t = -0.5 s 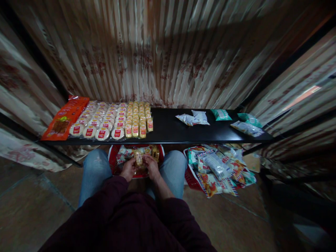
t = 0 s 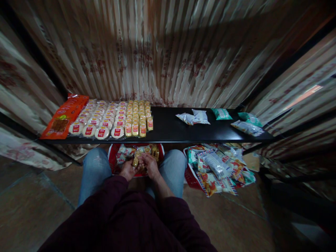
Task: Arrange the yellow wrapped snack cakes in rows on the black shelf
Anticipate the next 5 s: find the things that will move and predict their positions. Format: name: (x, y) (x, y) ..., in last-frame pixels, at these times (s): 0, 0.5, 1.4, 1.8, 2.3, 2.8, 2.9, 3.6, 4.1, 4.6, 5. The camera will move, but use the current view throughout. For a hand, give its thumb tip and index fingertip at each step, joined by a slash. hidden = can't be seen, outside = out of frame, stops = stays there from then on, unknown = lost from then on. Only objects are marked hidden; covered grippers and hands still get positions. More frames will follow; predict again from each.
yellow wrapped snack cake: (136, 160) (137, 161) (141, 159) (143, 159) (147, 156) (153, 146) (154, 144) (154, 131) (153, 129) (151, 129) (151, 127)
left hand: (135, 160)/(138, 159) (134, 159)/(135, 158) (139, 159)/(137, 159) (141, 160)/(140, 160) (143, 159)/(143, 157) (146, 154)/(150, 147) (147, 153)/(151, 145) (150, 144)/(154, 137) stops

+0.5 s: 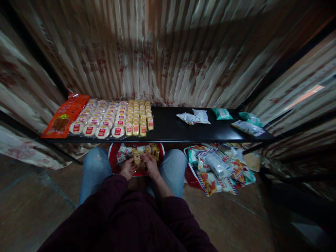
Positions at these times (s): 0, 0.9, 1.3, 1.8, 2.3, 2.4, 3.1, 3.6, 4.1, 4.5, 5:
yellow wrapped snack cake: (137, 160) (142, 158) (144, 158) (147, 155) (153, 145) (154, 143) (154, 130) (153, 129) (152, 128) (151, 127) (150, 124)
left hand: (134, 158)/(136, 158) (139, 158)/(137, 158) (141, 159)/(140, 159) (143, 158)/(143, 157) (146, 154)/(150, 146) (147, 152)/(151, 144) (150, 143)/(154, 137) (151, 143)/(155, 136) stops

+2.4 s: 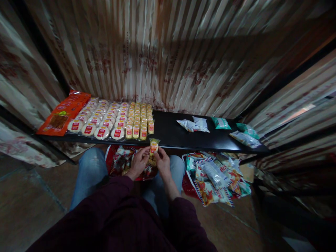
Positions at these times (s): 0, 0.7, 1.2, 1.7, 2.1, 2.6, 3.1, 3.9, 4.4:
yellow wrapped snack cake: (154, 148) (154, 134) (154, 133) (152, 132) (152, 130) (151, 127) (151, 127) (152, 129) (150, 133)
left hand: (146, 156)/(151, 149) (150, 147)/(154, 141) (151, 148)/(155, 140) (152, 147)/(155, 140) (151, 147)/(153, 139) (151, 147)/(154, 138) (149, 147)/(154, 137) (148, 148)/(152, 139) (143, 170)/(149, 165)
right hand: (155, 152)/(155, 146) (156, 138)/(155, 135) (155, 135)/(154, 132) (155, 134)/(154, 132) (156, 133)/(154, 132) (156, 125)/(154, 124) (156, 125)/(155, 124) (157, 129)/(158, 128) (150, 150)/(146, 150)

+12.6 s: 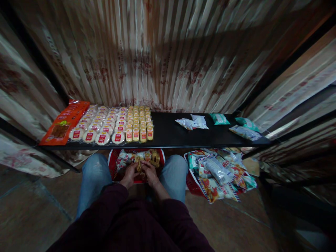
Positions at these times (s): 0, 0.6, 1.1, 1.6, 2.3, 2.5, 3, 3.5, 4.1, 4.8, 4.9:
yellow wrapped snack cake: (138, 165) (138, 164) (139, 164) (140, 163) (143, 161) (145, 161) (149, 158) (152, 150) (155, 140) (153, 137) (154, 136)
left hand: (138, 164)/(139, 163) (136, 164)/(137, 161) (136, 165)/(137, 162) (139, 163)/(137, 164) (140, 168)/(141, 164) (139, 167)/(141, 164) (142, 163)/(146, 159) (146, 157)/(149, 151) (149, 150)/(152, 143) stops
right hand: (141, 165)/(141, 162) (146, 162)/(145, 161) (146, 161)/(144, 160) (142, 163)/(141, 164) (143, 165)/(143, 163) (144, 165)/(144, 162) (149, 160)/(151, 156) (153, 155)/(154, 149) (156, 144)/(156, 140) (155, 140)/(155, 136) (155, 139)/(155, 136)

